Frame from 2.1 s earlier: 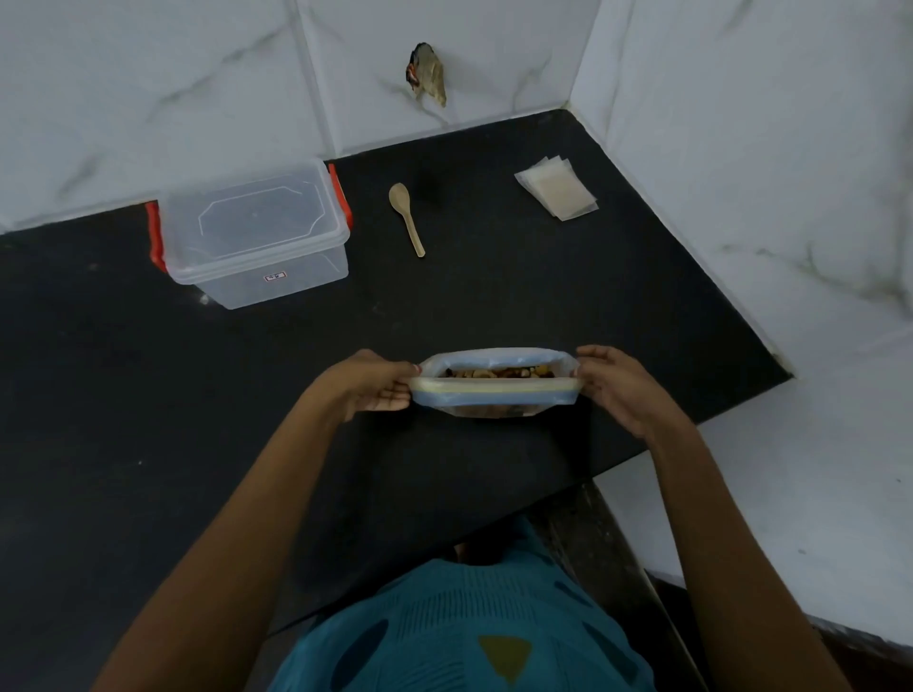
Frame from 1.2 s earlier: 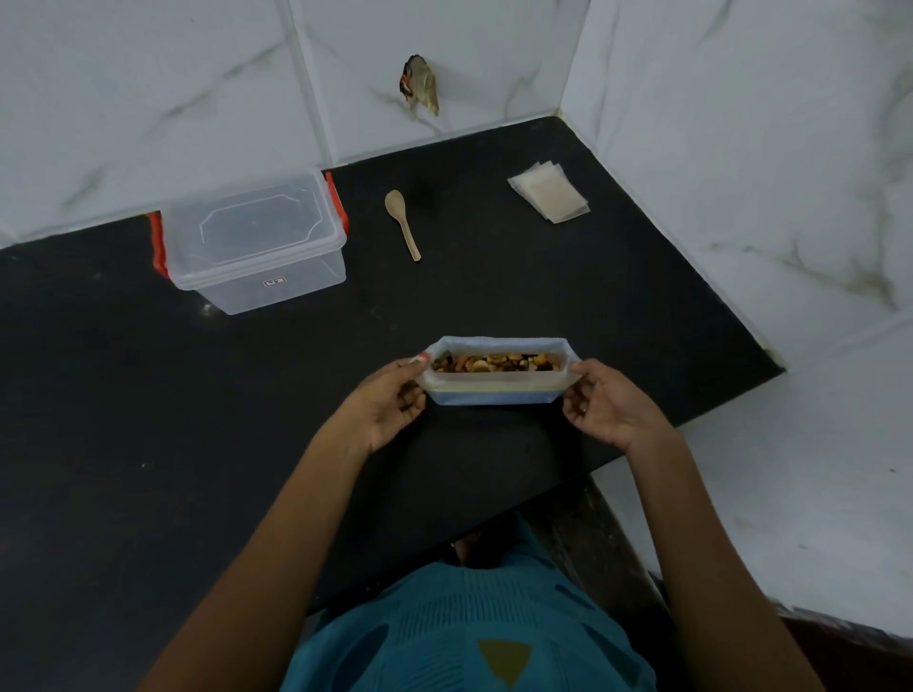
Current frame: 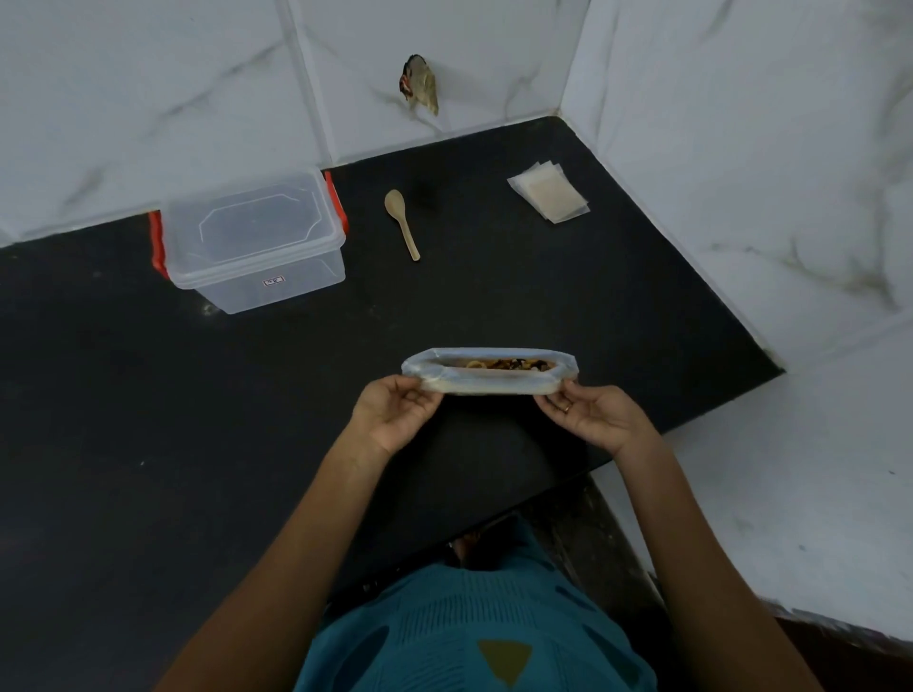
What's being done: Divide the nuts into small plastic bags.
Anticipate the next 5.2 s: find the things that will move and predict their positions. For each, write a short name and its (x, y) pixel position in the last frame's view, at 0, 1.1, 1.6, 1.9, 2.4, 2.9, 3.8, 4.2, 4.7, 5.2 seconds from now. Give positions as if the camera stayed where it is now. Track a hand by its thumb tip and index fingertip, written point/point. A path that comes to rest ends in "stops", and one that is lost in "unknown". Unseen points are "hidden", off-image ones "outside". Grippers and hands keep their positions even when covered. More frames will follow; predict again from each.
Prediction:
large open bag of mixed nuts: (491, 371) (494, 380) (492, 386) (495, 393) (492, 386) (493, 385) (496, 382) stops
left hand: (421, 384)/(433, 369) (431, 384)/(408, 365) (415, 359)/(413, 356) (431, 384)/(440, 361) (431, 367)/(432, 345) (420, 359)/(426, 351) (430, 350)/(424, 359) (421, 366)/(422, 378) (430, 374)/(433, 365) (444, 391)/(439, 370)
right hand: (555, 384)/(546, 369) (558, 369)/(571, 362) (565, 375)/(562, 372) (560, 372)/(553, 365) (565, 375)/(560, 366) (558, 372)/(551, 365) (556, 362)/(552, 356) (567, 385)/(568, 387) (572, 387)/(572, 382) (562, 397)/(564, 397)

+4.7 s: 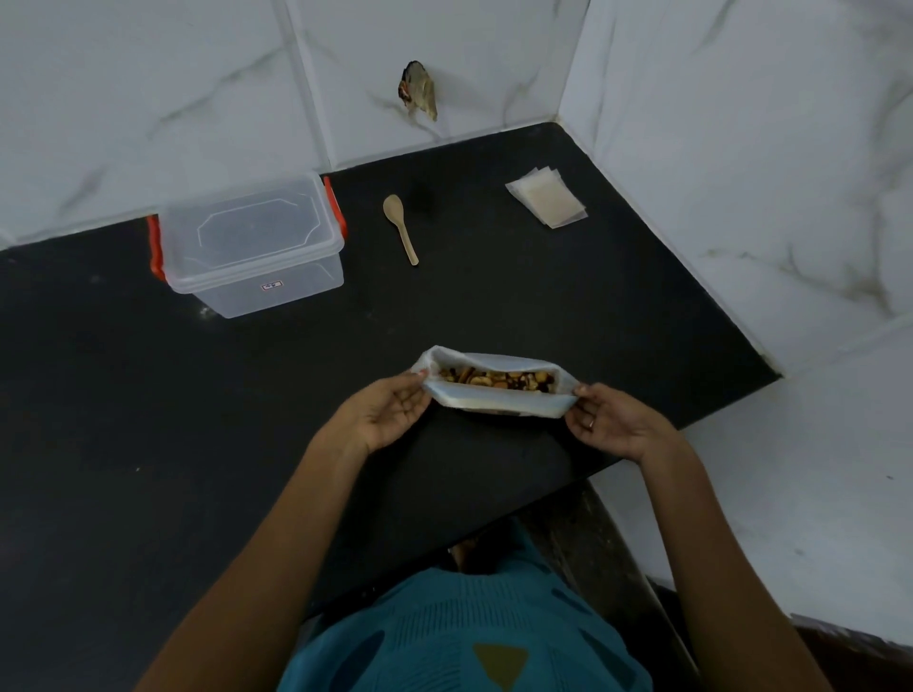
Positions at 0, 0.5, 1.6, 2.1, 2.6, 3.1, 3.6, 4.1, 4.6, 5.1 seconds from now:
large open bag of mixed nuts: (498, 384) (500, 388) (494, 387) (495, 390) (491, 388) (490, 395) (493, 403) stops
left hand: (429, 379)/(432, 370) (443, 397)/(438, 375) (464, 399)/(455, 387) (483, 422)/(481, 416) (473, 414)/(480, 402) (445, 394)/(410, 398) (437, 366)/(448, 363) (438, 362)/(448, 359) (443, 364)/(446, 366) (451, 368)/(417, 340)
right hand: (570, 392)/(571, 387) (561, 402)/(562, 402) (544, 398)/(542, 387) (533, 408)/(532, 404) (545, 412)/(541, 402) (557, 404)/(559, 407) (556, 391)/(551, 382) (558, 387)/(558, 385) (563, 383)/(561, 366) (530, 379)/(534, 357)

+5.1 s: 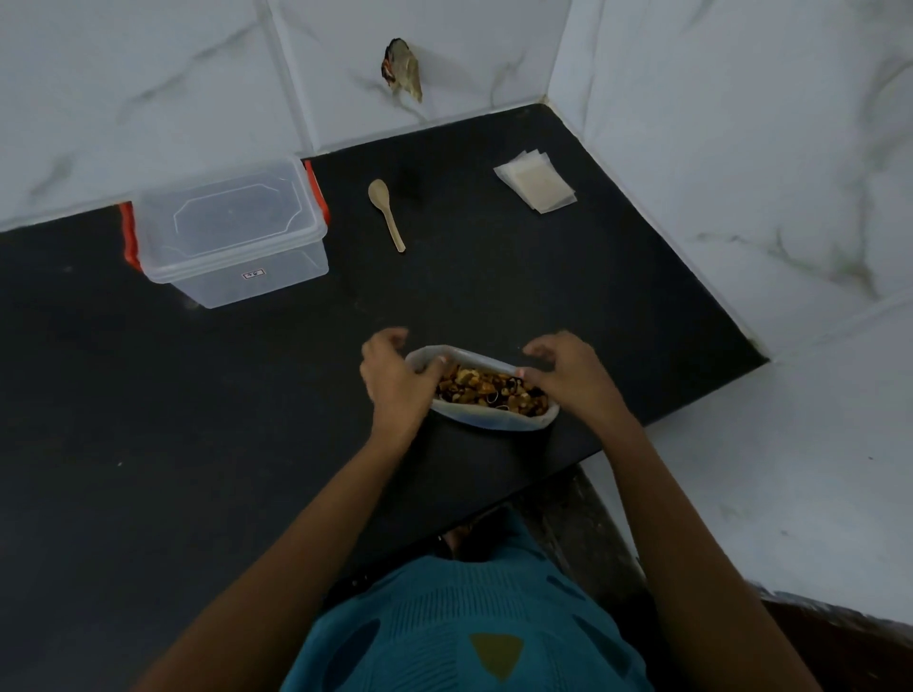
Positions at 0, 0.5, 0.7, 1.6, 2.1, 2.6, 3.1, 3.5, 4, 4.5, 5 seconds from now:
large open bag of mixed nuts: (485, 390) (480, 387) (485, 373) (493, 364) stops
left hand: (438, 356)/(403, 329) (450, 380)/(444, 386) (455, 359)/(448, 356) (463, 364)/(466, 361) (463, 374)/(465, 371) (450, 333)/(455, 328) (501, 216)/(504, 214) (532, 181)/(518, 181) (533, 181)/(523, 190) (538, 173)/(538, 174) (514, 188)/(512, 190)
right hand: (518, 367)/(523, 344) (501, 360)/(495, 354) (515, 364)/(511, 361) (521, 360)/(519, 359) (522, 360)/(525, 360) (526, 329)/(527, 321) (551, 217)/(547, 214) (556, 179)/(561, 172) (552, 188)/(553, 183) (556, 163)/(561, 156) (549, 177)/(551, 167)

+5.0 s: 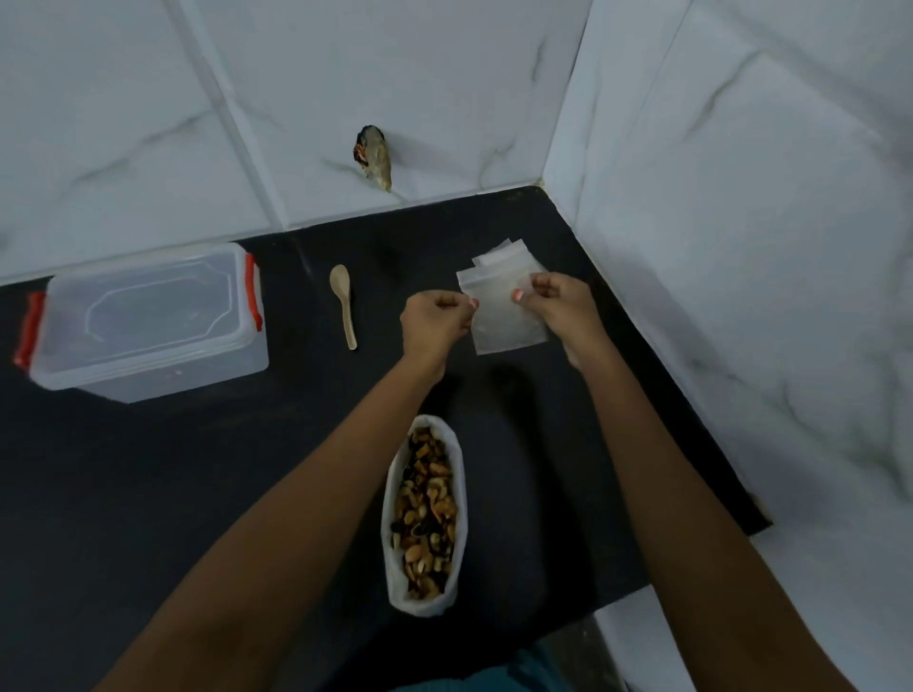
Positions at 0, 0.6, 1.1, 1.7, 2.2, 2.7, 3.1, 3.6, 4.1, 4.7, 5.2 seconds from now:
small clear zip bag: (504, 307) (376, 495) (291, 554) (258, 574) (266, 547) (279, 517) (255, 512) (243, 507) (243, 449) (235, 441) (281, 515)
small wooden spoon: (344, 305) (344, 305) (344, 305) (344, 305) (344, 305) (344, 305) (344, 305) (344, 305) (344, 305) (347, 307) (391, 400)
left hand: (473, 300)/(471, 301) (349, 455)/(358, 443) (294, 507)/(290, 505) (272, 542)/(264, 531) (263, 522)/(263, 491) (333, 561)/(274, 440) (310, 510)/(260, 454) (297, 514)/(270, 466) (292, 453)/(265, 419) (283, 444)/(254, 409) (327, 515)/(309, 485)
right hand: (514, 290)/(520, 276) (404, 447)/(390, 435) (298, 525)/(296, 519) (279, 545)/(269, 540) (321, 495)/(306, 494) (285, 500)/(286, 472) (246, 523)/(268, 464) (290, 481)/(271, 474) (340, 333)/(340, 332) (342, 324)/(347, 326) (392, 421)/(399, 415)

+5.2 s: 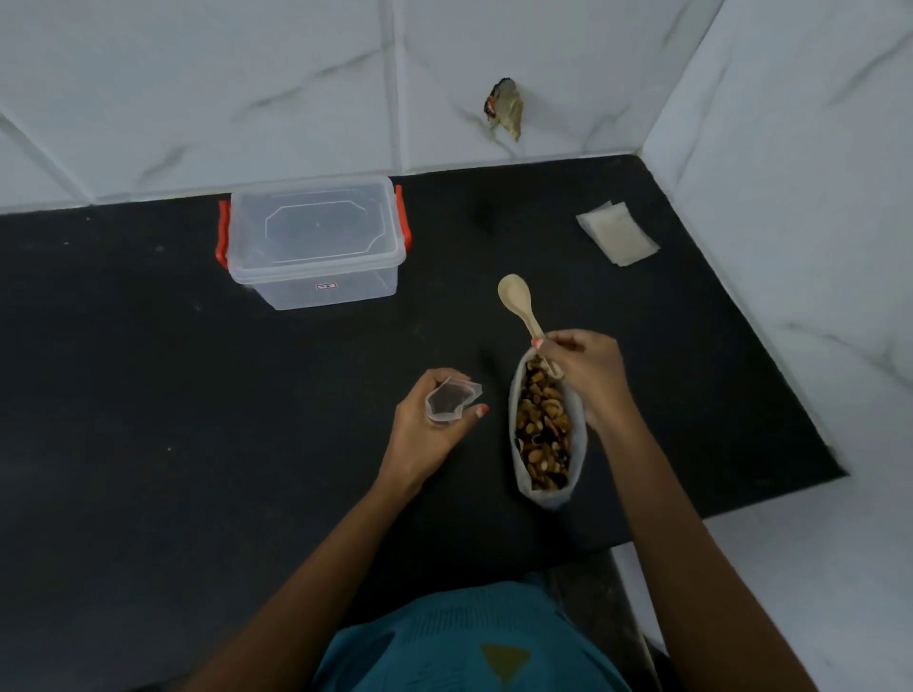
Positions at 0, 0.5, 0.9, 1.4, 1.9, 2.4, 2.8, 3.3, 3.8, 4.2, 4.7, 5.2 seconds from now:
small clear zip bag: (451, 399) (489, 433) (498, 442) (502, 443) (505, 442) (504, 441) (505, 440) (504, 439) (504, 438) (505, 438) (498, 430) (502, 429)
small wooden spoon: (529, 322) (614, 430) (603, 430) (600, 425) (594, 422) (603, 415) (596, 417) (582, 413) (598, 422) stops
left hand: (482, 407)/(469, 380) (516, 435)/(503, 405) (523, 447)/(521, 428) (530, 454)/(529, 430) (532, 455)/(529, 427) (531, 454)/(531, 426) (531, 452)/(530, 425) (533, 451)/(531, 423) (531, 451)/(532, 425) (530, 455)/(530, 424) (526, 449)/(516, 412) (529, 451)/(520, 407)
right hand: (535, 338)/(537, 335) (628, 434)/(628, 419) (611, 434)/(608, 421) (615, 425)/(604, 418) (607, 424)/(598, 415) (615, 424)/(609, 411) (605, 423)/(599, 414) (589, 424)/(584, 414) (622, 424)/(611, 418) (621, 428)/(613, 423) (636, 435)/(626, 428) (636, 433)/(624, 426)

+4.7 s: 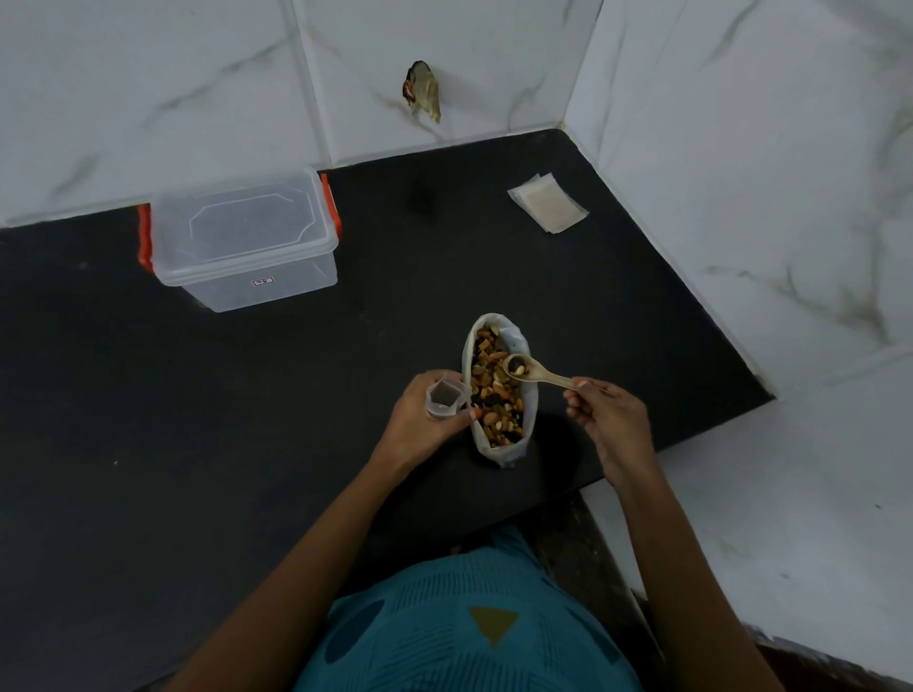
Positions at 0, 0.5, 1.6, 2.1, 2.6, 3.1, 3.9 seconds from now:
small clear zip bag: (447, 397) (450, 395) (444, 374) (440, 384) (449, 393) stops
small wooden spoon: (548, 377) (541, 374) (474, 369) (555, 367) (532, 377) (535, 382) (544, 378)
left hand: (475, 411)/(462, 377) (478, 412)/(464, 372) (482, 381)/(457, 343) (471, 394)/(453, 360) (476, 405)/(461, 367) (482, 409)/(473, 377) (478, 412)/(464, 371)
right hand: (576, 383)/(567, 379) (572, 379)/(562, 375) (487, 378)/(480, 370) (569, 364)/(562, 354) (542, 379)/(536, 374) (557, 378)/(550, 375) (576, 382)/(568, 379)

